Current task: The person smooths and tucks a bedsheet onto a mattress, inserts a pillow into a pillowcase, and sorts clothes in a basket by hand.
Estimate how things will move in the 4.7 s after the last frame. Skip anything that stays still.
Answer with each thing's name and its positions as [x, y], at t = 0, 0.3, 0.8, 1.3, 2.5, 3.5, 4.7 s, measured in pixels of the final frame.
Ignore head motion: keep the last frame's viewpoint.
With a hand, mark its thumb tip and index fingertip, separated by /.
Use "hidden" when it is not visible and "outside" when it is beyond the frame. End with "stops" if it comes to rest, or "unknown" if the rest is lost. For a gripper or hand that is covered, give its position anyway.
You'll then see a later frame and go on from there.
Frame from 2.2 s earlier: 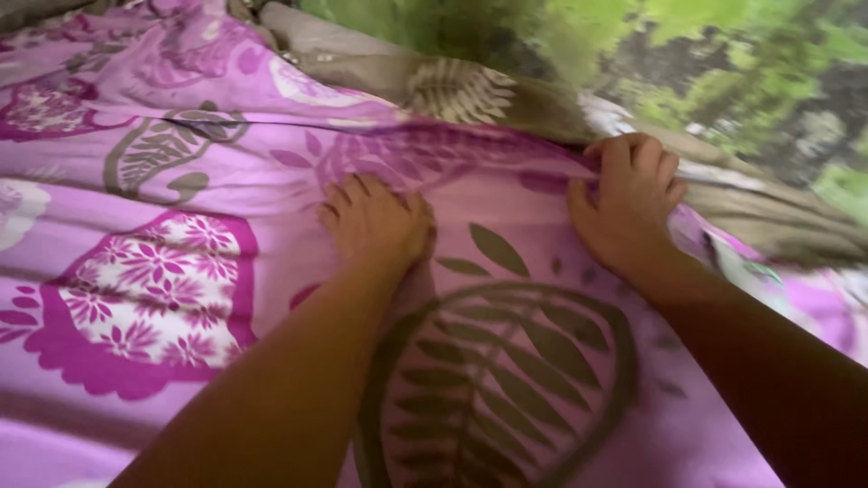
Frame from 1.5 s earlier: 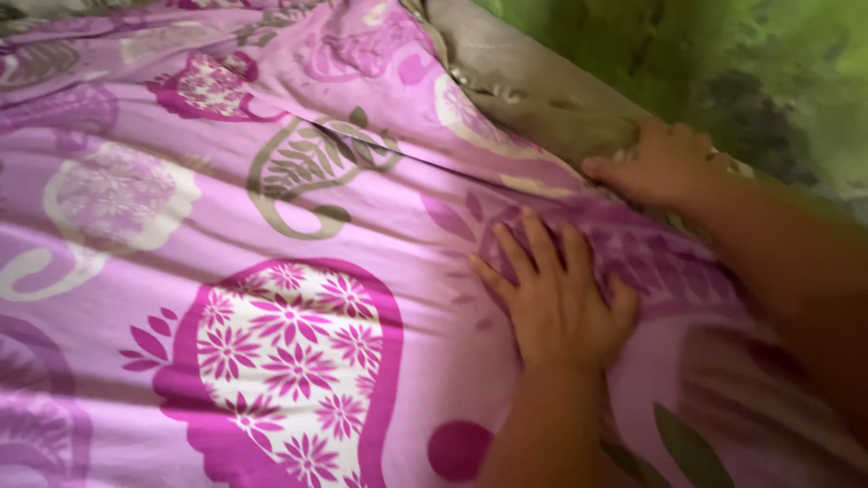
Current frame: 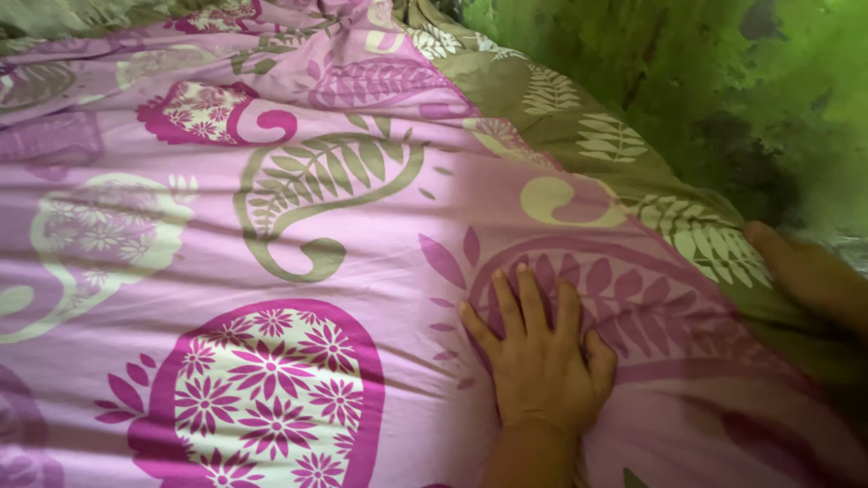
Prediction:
pink paisley bedsheet with olive leaf-print border: [325, 258] [309, 253] [308, 250] [179, 229] outside outside outside
left hand: [594, 339]/[562, 287] [549, 296]/[518, 245] [555, 261]/[550, 215] [425, 370]/[431, 270] outside outside outside
right hand: [738, 245]/[754, 248] [718, 208]/[745, 209] [700, 172]/[736, 194] [616, 261]/[662, 210] outside outside outside

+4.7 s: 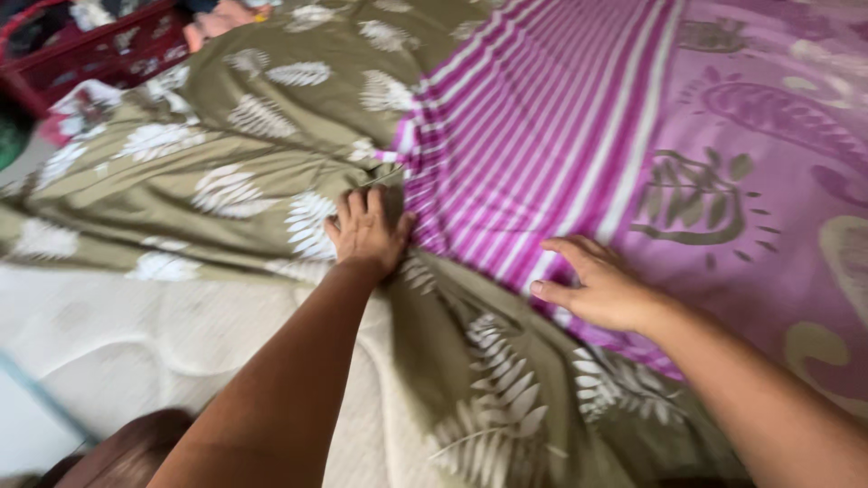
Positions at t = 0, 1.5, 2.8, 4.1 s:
pink paisley bedsheet with olive leaf-print border: [529, 176] [452, 152] [854, 265] outside
left hand: [411, 218]/[377, 192] [275, 193]/[251, 165] [800, 390]/[799, 317] outside
right hand: [536, 291]/[545, 243] [431, 279]/[421, 246] outside outside

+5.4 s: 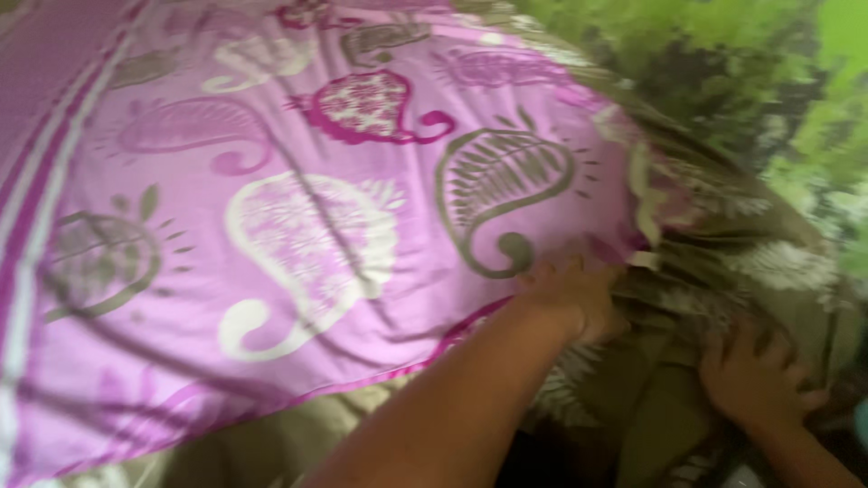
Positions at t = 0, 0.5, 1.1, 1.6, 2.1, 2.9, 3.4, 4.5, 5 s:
pink paisley bedsheet with olive leaf-print border: [353, 217] [400, 218] [431, 210] [480, 181] [405, 160] [402, 144] [377, 157] [254, 172] [254, 172]
left hand: [630, 330]/[620, 264] [640, 344]/[630, 292] [661, 351]/[647, 282] [661, 356]/[647, 291] [544, 233]/[523, 200] [524, 195]/[500, 160] [525, 213]/[504, 178] [441, 228]/[434, 193] [195, 203]/[166, 179]
right hand: [707, 336]/[746, 320] [786, 378]/[805, 367] [741, 274]/[768, 266] [663, 269]/[664, 244] [665, 177]/[686, 172] [543, 124]/[548, 108] [611, 131]/[621, 126] [455, 193]/[466, 176] [277, 219]/[283, 178]

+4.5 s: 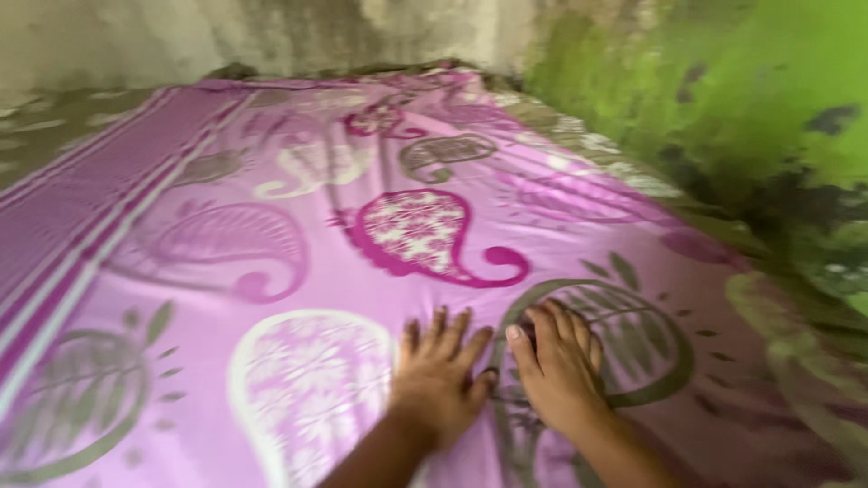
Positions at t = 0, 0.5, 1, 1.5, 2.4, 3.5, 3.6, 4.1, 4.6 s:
left hand: [492, 376]/[486, 326] [221, 328]/[199, 294] outside/[1, 39] unknown
right hand: [511, 333]/[525, 309] [303, 359]/[318, 306] [88, 122]/[117, 79] outside unknown

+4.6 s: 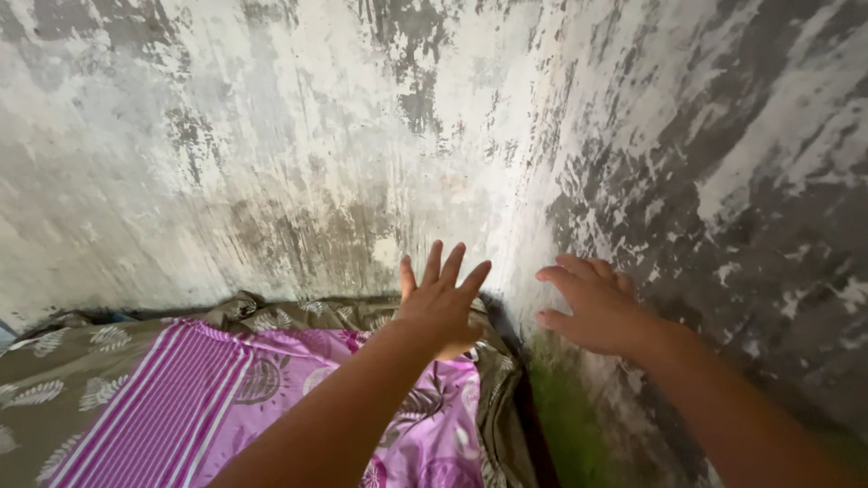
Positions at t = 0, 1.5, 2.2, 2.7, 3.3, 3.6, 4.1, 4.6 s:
pink paisley bedsheet with olive leaf-print border: [258, 400] [258, 400] [258, 400] [258, 400] [258, 400] [258, 400] [258, 400] [455, 359]
left hand: [484, 333]/[487, 260] [481, 217]/[485, 183] [480, 235]/[486, 206] [488, 274]/[496, 244] [504, 326]/[521, 295] [519, 353]/[537, 328] [520, 382]/[534, 362] [532, 389]/[542, 364]
right hand: [542, 322]/[543, 277] [493, 214]/[496, 199] [494, 241]/[498, 223] [508, 276]/[516, 261] [529, 336]/[547, 323] [547, 382]/[570, 366] [557, 426]/[589, 422] [600, 363]/[622, 372]

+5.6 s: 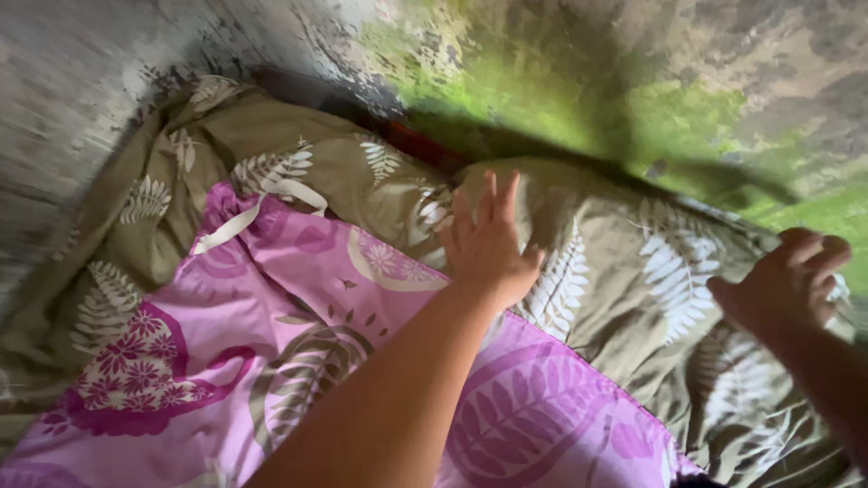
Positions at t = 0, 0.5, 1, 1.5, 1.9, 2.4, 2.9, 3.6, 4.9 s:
pink paisley bedsheet with olive leaf-print border: [353, 312] [353, 312] [353, 312] [353, 312] [353, 312] [353, 312] [392, 235] [288, 217] [288, 217]
left hand: [540, 253]/[511, 171] [455, 259]/[439, 157] [256, 236]/[235, 127] [200, 185]/[206, 95] [300, 127]/[300, 46] [392, 149]/[386, 90] [385, 164]/[375, 143] [358, 117]/[326, 54] unknown
right hand: [711, 278]/[811, 233] [557, 259]/[604, 184] [409, 233]/[444, 164] [402, 194]/[451, 138] [448, 120]/[483, 73] [496, 145]/[534, 100] [517, 114]/[532, 118] [471, 90]/[517, 41] outside

